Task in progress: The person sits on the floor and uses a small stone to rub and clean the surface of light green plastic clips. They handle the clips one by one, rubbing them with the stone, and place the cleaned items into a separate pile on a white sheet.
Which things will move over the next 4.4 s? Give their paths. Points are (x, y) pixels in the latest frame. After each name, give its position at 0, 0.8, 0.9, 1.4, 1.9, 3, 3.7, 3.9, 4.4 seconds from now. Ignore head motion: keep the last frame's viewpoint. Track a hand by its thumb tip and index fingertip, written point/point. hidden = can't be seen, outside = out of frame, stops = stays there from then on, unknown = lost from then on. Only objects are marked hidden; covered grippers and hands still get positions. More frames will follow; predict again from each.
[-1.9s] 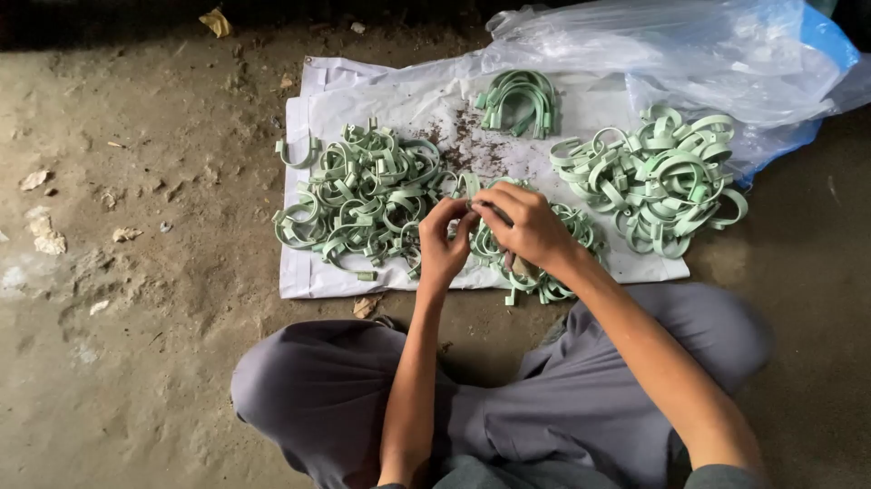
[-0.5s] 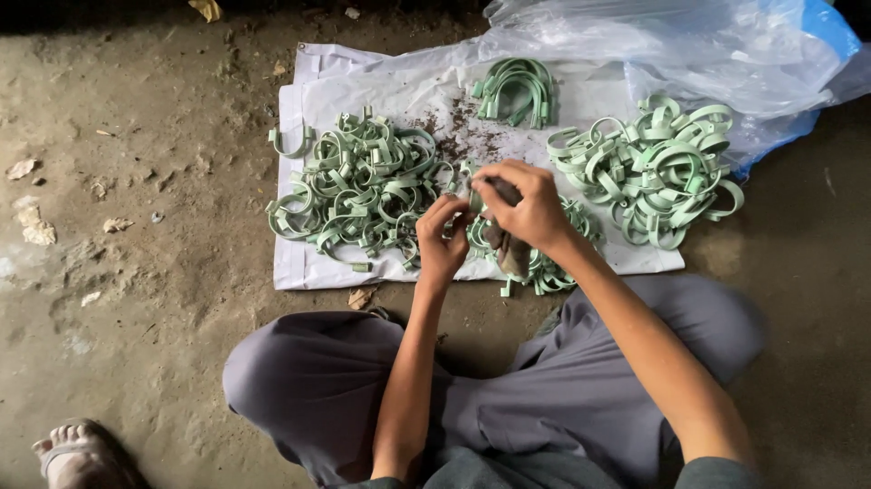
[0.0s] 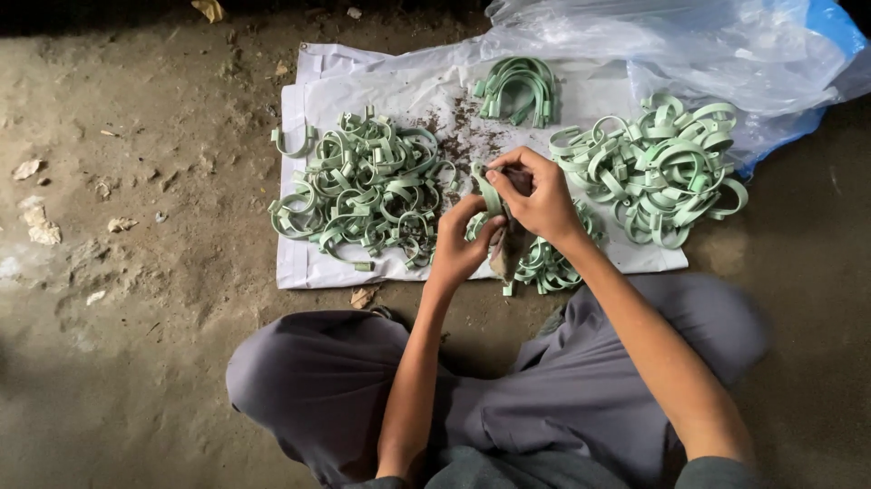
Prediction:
light green curved plastic clip: (489, 193) (490, 193) (481, 182) (487, 181) (489, 184) (498, 183) (508, 203) (504, 186) (511, 190)
brown cleaning rag: (506, 228) (513, 234) (512, 233) (509, 217) (513, 222) (543, 217) (534, 237) (527, 231) (546, 205)
left hand: (501, 216)/(499, 209) (494, 217)/(493, 222) (485, 210)/(483, 218) (489, 207)/(493, 212) (487, 211)/(493, 215) (476, 203)/(492, 210) (510, 222)/(515, 228) (500, 217)/(490, 201) (502, 219)/(510, 227)
right hand: (491, 176)/(490, 169) (496, 182)/(493, 180) (487, 202)/(484, 203) (514, 158)/(513, 154) (505, 171)/(509, 167) (535, 146)/(531, 141) (490, 174)/(486, 166) (505, 164)/(505, 154) (507, 156)/(512, 143)

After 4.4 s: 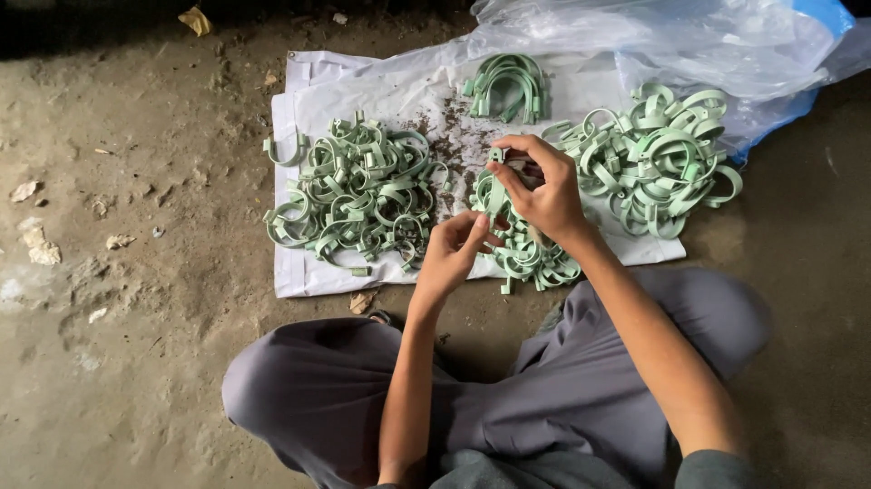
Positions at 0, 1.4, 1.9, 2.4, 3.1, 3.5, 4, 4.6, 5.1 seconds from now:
light green curved plastic clip: (495, 190) (475, 176) (480, 175) (482, 186) (480, 178) (487, 196) (492, 194) (497, 200) (468, 216)
brown cleaning rag: (531, 204) (521, 247) (517, 242) (547, 159) (512, 223) (548, 171) (522, 208) (528, 210) (506, 240)
left hand: (488, 220)/(498, 227) (477, 210)/(485, 227) (478, 211)/(487, 229) (475, 212)/(492, 225) (460, 221)/(481, 215) (463, 218)/(479, 218) (476, 222)/(489, 223) (476, 222)/(484, 228) (460, 212)/(451, 191)
right hand: (489, 157)/(493, 144) (477, 204)/(474, 202) (480, 205)/(477, 203) (484, 187)/(481, 188) (479, 203)/(478, 201) (496, 177)/(490, 180) (509, 162)/(502, 159) (519, 154)/(515, 150) (505, 172)/(506, 168)

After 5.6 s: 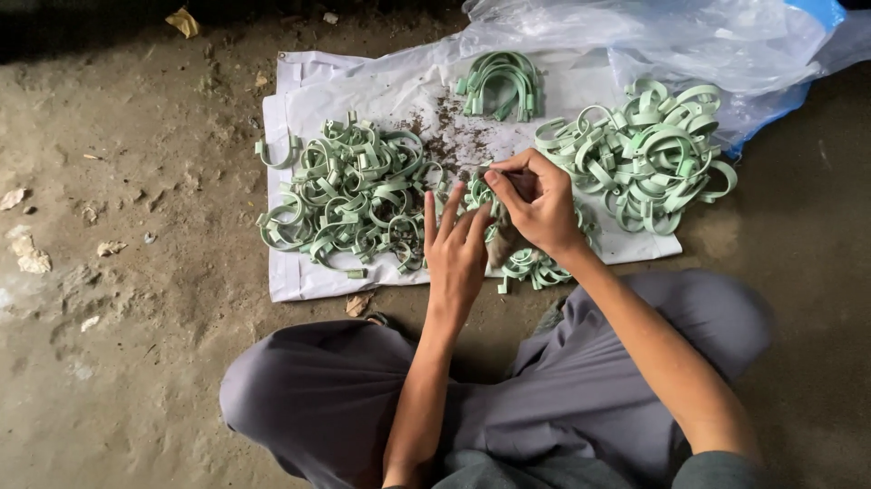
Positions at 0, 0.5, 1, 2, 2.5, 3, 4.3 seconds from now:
brown cleaning rag: (506, 224) (510, 228) (497, 242) (503, 238) (519, 243) hidden (499, 241)
left hand: (492, 215)/(492, 206) (465, 220)/(480, 222) (474, 219)/(477, 224) (496, 225)/(478, 188) (464, 216)/(470, 207) (476, 217)/(484, 205) (476, 218)/(491, 209)
right hand: (489, 177)/(494, 169) (484, 185)/(486, 179) (476, 193)/(482, 191) (491, 188)/(495, 184) (488, 213)/(486, 218) (491, 199)/(498, 210) (487, 190)/(491, 185)

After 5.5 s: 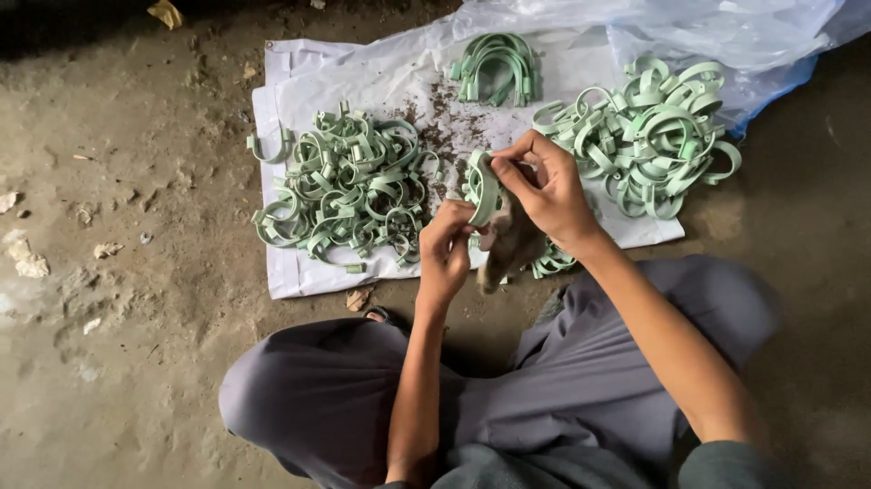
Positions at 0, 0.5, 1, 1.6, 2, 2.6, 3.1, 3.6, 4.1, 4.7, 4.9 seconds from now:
light green curved plastic clip: (485, 187) (476, 189) (475, 202) (487, 194) (491, 204) (475, 193) (468, 177) (473, 177) (476, 196) (479, 186) (481, 190)
brown cleaning rag: (509, 234) (504, 234) (516, 245) (524, 226) (533, 220) (504, 242) (504, 241) (515, 248) (494, 255) (505, 241) (565, 178)
left hand: (471, 214)/(486, 228) (467, 213)/(485, 218) (469, 219)/(477, 234) (482, 232)/(486, 241) (481, 233)/(484, 244) (466, 209)/(457, 175) (460, 205)/(478, 218) (473, 220)/(477, 229) (473, 217)/(479, 236) (472, 211)/(486, 228) (476, 213)/(489, 234)
right hand: (495, 157)/(494, 156) (475, 186)/(477, 179) (475, 192)/(473, 193) (497, 169)/(499, 174) (520, 147)/(519, 152) (471, 210)/(466, 186) (475, 216)/(464, 192) (481, 196)/(483, 194) (482, 184)/(473, 186) (488, 172)/(473, 168) (482, 176)/(471, 174)

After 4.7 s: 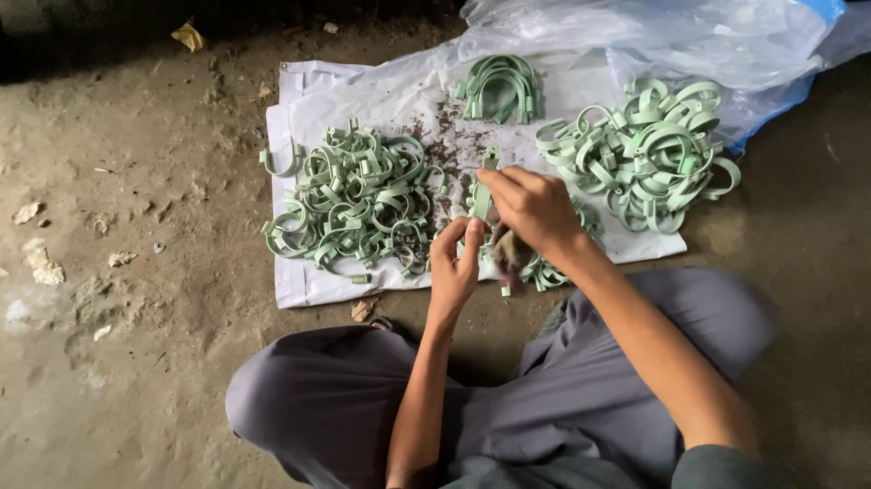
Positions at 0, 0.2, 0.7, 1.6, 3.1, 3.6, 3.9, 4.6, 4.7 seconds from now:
light green curved plastic clip: (483, 194) (485, 198) (479, 193) (490, 203) (472, 187) (476, 200) (456, 182) (461, 190) (455, 190)
brown cleaning rag: (509, 249) (566, 187) (508, 259) (539, 220) (526, 260) (529, 250) (518, 217) (499, 218) (489, 228)
left hand: (476, 218)/(490, 235) (481, 219)/(493, 241) (467, 224)/(481, 227) (483, 226)/(499, 242) (475, 218)/(486, 230) (483, 227)/(492, 225) (475, 216)/(485, 198) (478, 217)/(487, 219) (467, 217)/(477, 223)
right hand: (492, 182)/(477, 179) (486, 186)/(476, 183) (481, 199)/(470, 197) (509, 188)/(500, 167) (482, 212)/(491, 218) (492, 189)/(505, 200) (520, 170)/(510, 172) (473, 213)/(472, 196) (480, 205)/(470, 200)

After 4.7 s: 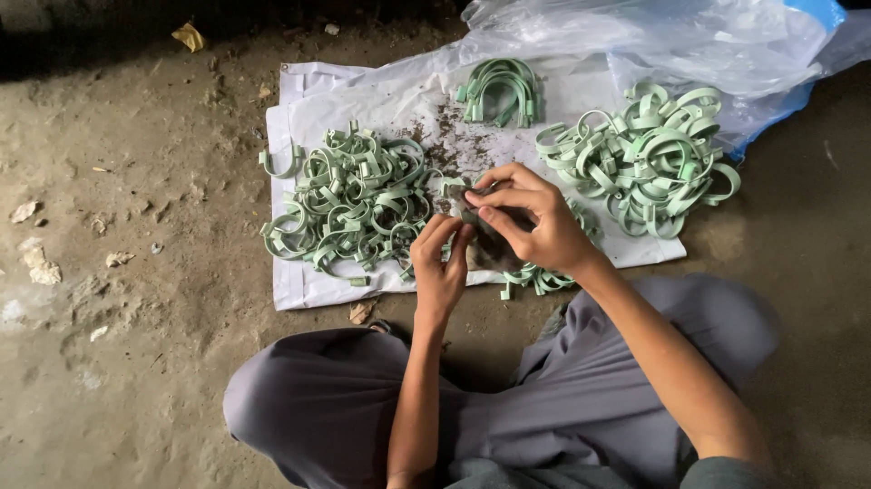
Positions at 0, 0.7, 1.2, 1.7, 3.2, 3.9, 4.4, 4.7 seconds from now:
light green curved plastic clip: (455, 194) (444, 196) (447, 199) (437, 198) (463, 197) (467, 203) (471, 207) (475, 210)
brown cleaning rag: (489, 234) (516, 214) (510, 223) (513, 222) (503, 232) (503, 252) (505, 243) (502, 276)
left hand: (466, 222)/(477, 228) (452, 226)/(464, 227) (457, 228)/(468, 224) (450, 228)/(461, 225) (474, 227)/(476, 222) (466, 229)/(472, 231) (475, 240)/(469, 220) (491, 254)/(454, 209)
right hand: (480, 210)/(470, 205) (514, 199)/(523, 163) (519, 195)/(516, 179) (529, 181)/(524, 186) (477, 224)/(476, 218) (504, 182)/(509, 200) (483, 209)/(495, 214) (487, 212)/(500, 214)

